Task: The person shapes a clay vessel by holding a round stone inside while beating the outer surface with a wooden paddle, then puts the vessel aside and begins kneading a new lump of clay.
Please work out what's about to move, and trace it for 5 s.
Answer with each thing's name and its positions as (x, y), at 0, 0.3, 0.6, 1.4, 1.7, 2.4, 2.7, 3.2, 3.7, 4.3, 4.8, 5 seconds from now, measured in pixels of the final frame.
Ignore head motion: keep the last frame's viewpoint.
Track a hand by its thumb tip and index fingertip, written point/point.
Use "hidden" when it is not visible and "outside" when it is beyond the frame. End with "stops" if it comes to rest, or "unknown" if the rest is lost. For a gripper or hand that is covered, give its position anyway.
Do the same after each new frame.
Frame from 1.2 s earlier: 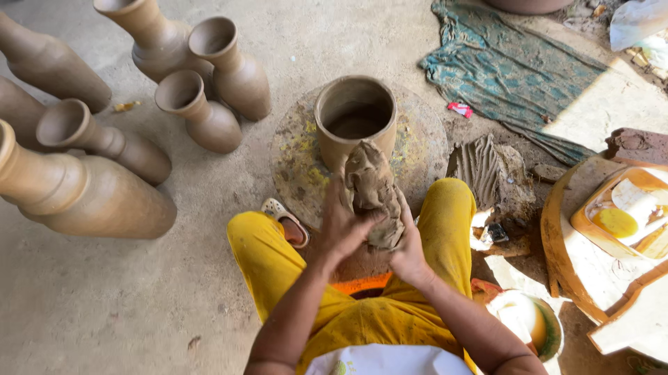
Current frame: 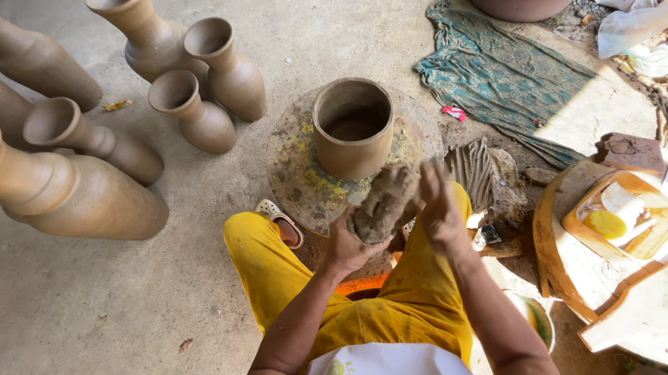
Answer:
lump of wet clay: (385, 203) (401, 213) (394, 217) (408, 203) (411, 184) (415, 173) (400, 184) (389, 179) (385, 194) (382, 221) (389, 202) (398, 205)
left hand: (394, 237)/(379, 213) (403, 248)/(383, 221) (401, 254)/(391, 203) (409, 256)/(393, 187) (408, 250)/(393, 203) (409, 238)/(366, 177) (384, 266)/(380, 188) (396, 247)/(393, 201) (398, 244)/(388, 192) (376, 257)/(358, 157) (396, 258)/(392, 166) (389, 257)/(381, 166)
right hand: (423, 235)/(427, 157) (393, 201)/(407, 170) (391, 224)/(385, 156) (393, 212)/(394, 154) (401, 188)/(416, 138) (390, 177)/(434, 138) (396, 175)/(404, 128) (398, 220)/(391, 130) (370, 206)/(374, 153) (371, 224)/(368, 198) (381, 200)/(379, 169) (390, 192)/(388, 160)

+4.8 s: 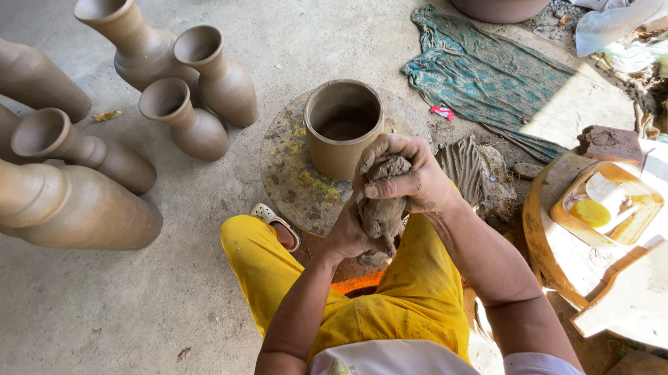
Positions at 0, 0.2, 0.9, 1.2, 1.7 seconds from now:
lump of wet clay: (382, 200) (391, 203) (392, 180) (383, 194) (390, 197)
left hand: (391, 255)/(384, 167) (384, 254)/(373, 166) (393, 233)/(378, 203) (392, 249)/(341, 173) (382, 260)/(363, 156)
right hand: (374, 198)/(372, 168) (384, 190)/(380, 158) (392, 168)/(387, 98) (360, 193)/(367, 152) (374, 204)/(374, 167)

